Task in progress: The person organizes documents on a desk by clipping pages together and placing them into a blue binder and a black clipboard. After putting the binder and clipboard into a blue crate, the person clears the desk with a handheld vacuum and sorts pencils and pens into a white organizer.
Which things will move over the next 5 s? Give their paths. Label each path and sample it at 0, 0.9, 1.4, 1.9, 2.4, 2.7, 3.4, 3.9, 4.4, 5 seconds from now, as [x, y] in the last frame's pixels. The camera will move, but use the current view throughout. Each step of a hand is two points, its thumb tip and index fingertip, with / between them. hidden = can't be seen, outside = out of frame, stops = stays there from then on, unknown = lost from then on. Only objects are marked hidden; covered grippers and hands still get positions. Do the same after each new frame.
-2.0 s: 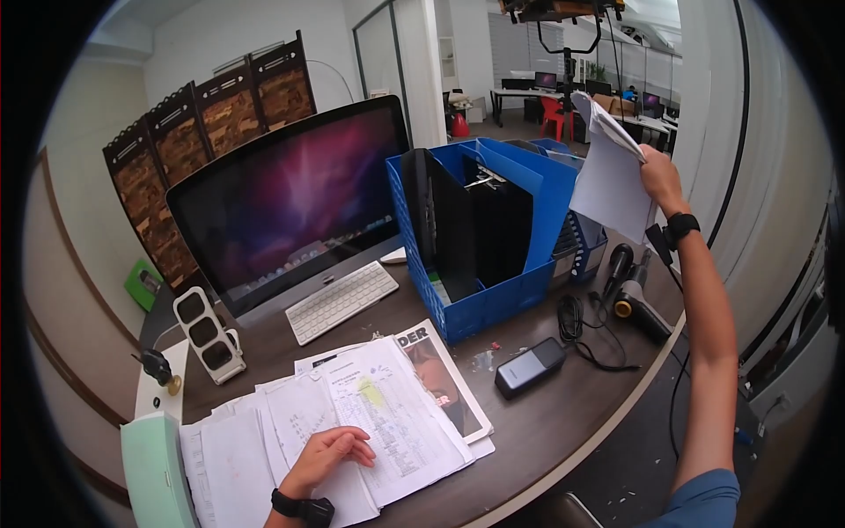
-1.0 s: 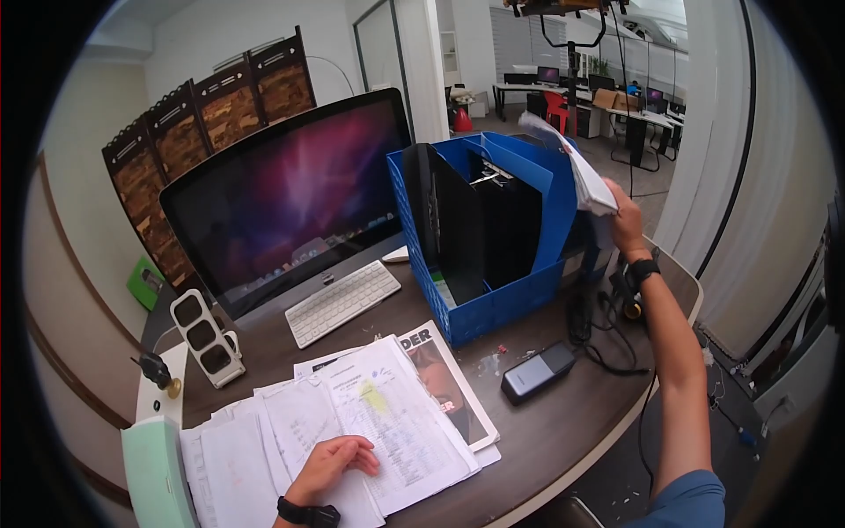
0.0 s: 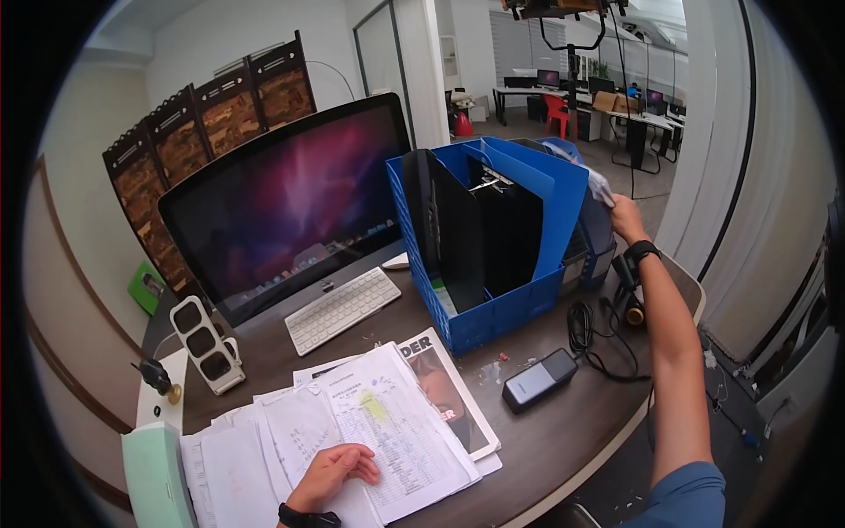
clipped stack of white papers: [591, 182] [590, 209] hidden hidden hidden hidden hidden hidden hidden hidden
paper stack with orange writing: [240, 475] [240, 475] [240, 475] [254, 492] [295, 500] [295, 500] [283, 504] [292, 508] [275, 509] [268, 504]
left hand: [352, 447]/[371, 458] [362, 451]/[377, 457] [250, 476]/[249, 467] [227, 491]/[205, 475] [250, 491]/[235, 471] [223, 488]/[206, 473] [235, 487]/[228, 475] [233, 483]/[221, 473] [223, 486]/[229, 485] [222, 489]/[213, 478]
right hand: [602, 200]/[606, 203] [610, 209]/[610, 199] [420, 423]/[421, 382] [341, 475]/[342, 440] [327, 477]/[331, 442] [346, 483]/[340, 445] [321, 496]/[324, 459] [326, 501]/[320, 480] [322, 498]/[313, 474] [314, 509]/[315, 481]

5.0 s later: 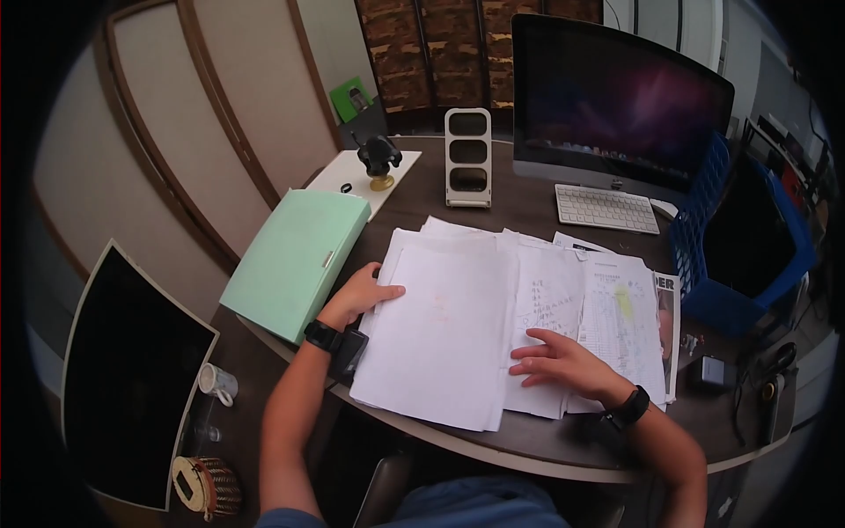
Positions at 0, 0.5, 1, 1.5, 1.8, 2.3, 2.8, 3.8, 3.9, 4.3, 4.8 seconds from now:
paper stack with orange writing: [436, 330] [462, 354] [499, 353] [540, 283] [594, 236] [590, 263] [633, 228] [597, 305] [596, 310] [578, 330] [592, 307]
left hand: [403, 290]/[388, 276] [428, 323]/[428, 312] [453, 326]/[452, 313] [469, 282]/[474, 261] [511, 256]/[513, 223] [526, 265]/[521, 221] [532, 272]/[539, 252] [528, 292]/[528, 271] [533, 290]/[534, 268] [520, 295]/[528, 279] [526, 283]/[527, 277]
right hand: [528, 361]/[527, 335] [506, 358]/[501, 349] [544, 356]/[535, 350] [606, 308]/[595, 300] [644, 292]/[646, 273] [642, 295]/[648, 263] [696, 264]/[696, 239] [654, 334]/[663, 315] [655, 332]/[664, 311] [648, 340]/[641, 326] [653, 329]/[653, 307]

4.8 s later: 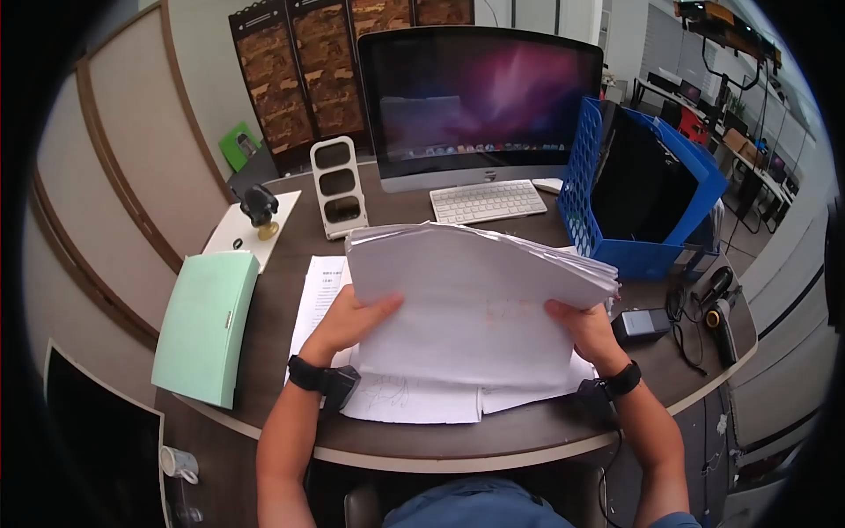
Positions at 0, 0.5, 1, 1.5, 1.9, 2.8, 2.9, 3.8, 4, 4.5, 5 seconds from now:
paper stack with orange writing: [475, 304] [466, 333] [471, 375] [474, 372] [472, 372] [470, 369] [470, 368] [473, 369] stops
small red clip: hidden [622, 296] [622, 296] [616, 295] [603, 297] [554, 303] [550, 305] [551, 316] [555, 313] [554, 315] [551, 325]
left hand: [399, 299]/[403, 292] [386, 319]/[388, 301] [483, 317]/[490, 298] [477, 324]/[489, 316] [476, 324]/[484, 317] [463, 322]/[467, 313] [462, 322]/[466, 314] [453, 321]/[465, 314] [456, 322]/[466, 314] [460, 322]/[466, 315] [455, 325]/[473, 317]
right hand: [548, 306]/[543, 285] [531, 329]/[523, 313] [521, 350]/[511, 343] [622, 299]/[616, 292] [629, 297]/[622, 295] [553, 310]/[554, 312] [548, 312]/[550, 316] [548, 323]/[551, 329] [549, 320]/[553, 325] [552, 323]/[548, 306] [549, 334]/[547, 314]

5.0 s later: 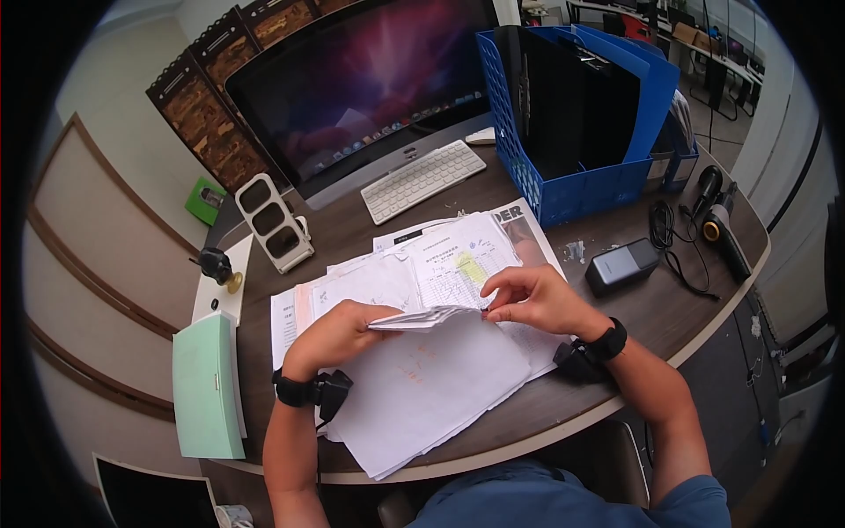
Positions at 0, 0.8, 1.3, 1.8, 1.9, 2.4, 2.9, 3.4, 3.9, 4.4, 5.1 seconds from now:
paper stack with orange writing: [422, 376] [438, 313] [720, 244] [711, 163] [718, 145] [725, 104] [701, 79] [683, 91] [666, 60] [685, 94] [680, 107]
paper stack with yellow-highlighted table: [467, 271] [467, 271] [467, 271] [467, 271] [467, 271] [467, 271] [467, 271] [467, 271] [467, 271] [467, 271] [467, 312]
small red clip: [485, 313] [426, 200] [723, 145] [701, 97] hidden hidden hidden [665, 59] hidden hidden hidden
left hand: [388, 336]/[405, 321] [374, 283]/[384, 274] [408, 305]/[433, 313] stops
right hand: [493, 319]/[484, 297] [493, 333]/[481, 307] [748, 250]/[738, 231] [741, 177]/[737, 174] [746, 165]/[743, 163] [752, 105]/[748, 106] [730, 81]/[720, 71] [713, 128]/[705, 102] [691, 90]/[691, 73] [687, 93]/[691, 84] [503, 282]/[508, 252]

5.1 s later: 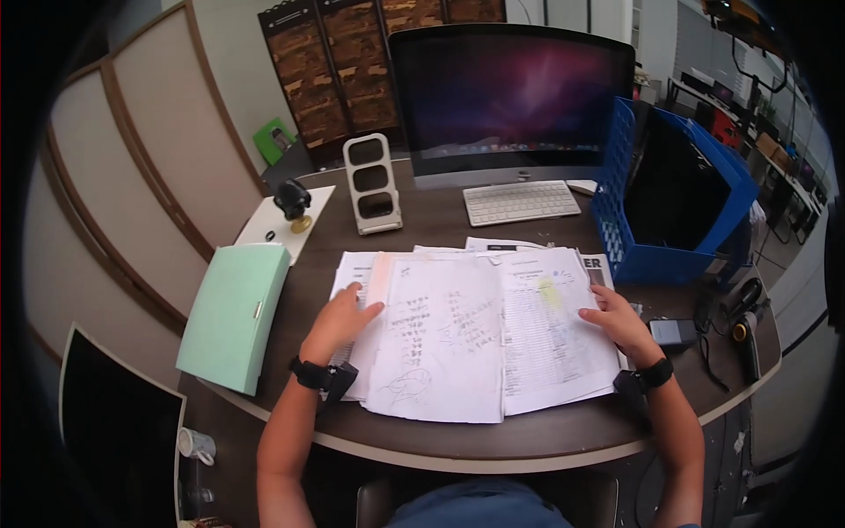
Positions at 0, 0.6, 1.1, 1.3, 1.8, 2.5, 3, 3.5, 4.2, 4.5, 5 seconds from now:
paper stack with yellow-highlighted table: [557, 327] [543, 314] [531, 307] [457, 327] [398, 315] [508, 304] [511, 301] [504, 311] [504, 280] [525, 271] [516, 287]
left hand: [379, 306]/[359, 286] [373, 320]/[373, 313] [352, 312]/[353, 310] [361, 314]/[363, 314] [349, 319]/[351, 304] [383, 295]/[391, 295] [375, 319]/[359, 307] [337, 292]/[334, 296] [438, 296]/[447, 280] [457, 292]/[460, 269] [431, 283]/[436, 260]
right hand: [581, 314]/[586, 292] [582, 315]/[572, 311] [569, 312]/[559, 306] [505, 328]/[497, 320] [495, 340]/[491, 319] [537, 313]/[528, 293] [536, 312]/[527, 301] [536, 315]/[530, 304] [556, 297]/[555, 278] [569, 304]/[573, 274] [581, 301]/[579, 275]

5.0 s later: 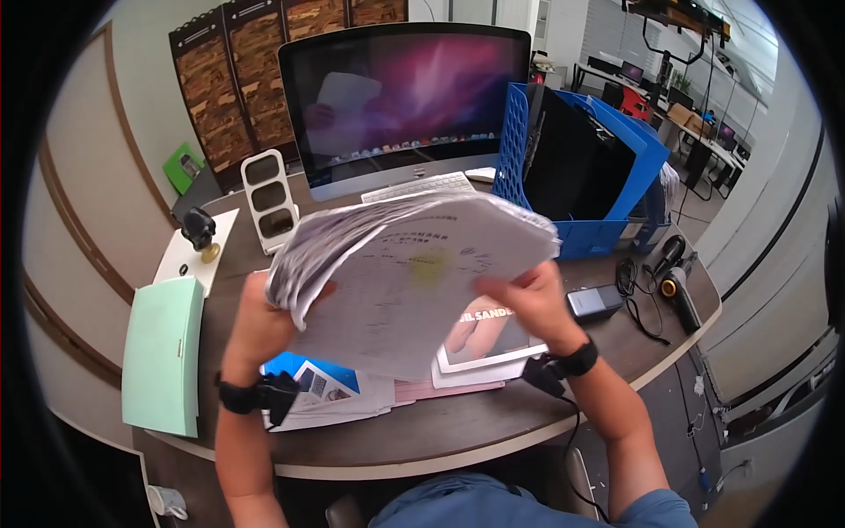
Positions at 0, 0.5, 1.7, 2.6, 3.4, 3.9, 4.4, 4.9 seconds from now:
paper stack with yellow-highlighted table: [409, 284] [418, 311] [424, 291] [450, 256] [440, 267] [439, 281] [447, 247] [411, 237]
left hand: [323, 293]/[324, 269] [330, 288]/[338, 254] [335, 275]/[334, 254] [397, 278]/[396, 262] [359, 293]/[359, 262] [371, 300]/[369, 276] [353, 280]/[356, 259] [326, 237]/[329, 215]
right hand: [479, 287]/[472, 261] [510, 306]/[492, 286] [507, 295]/[501, 276] [489, 279]/[487, 250] [519, 264]/[519, 239] [512, 285]/[512, 260] [519, 274]/[517, 256] [504, 287]/[501, 259]

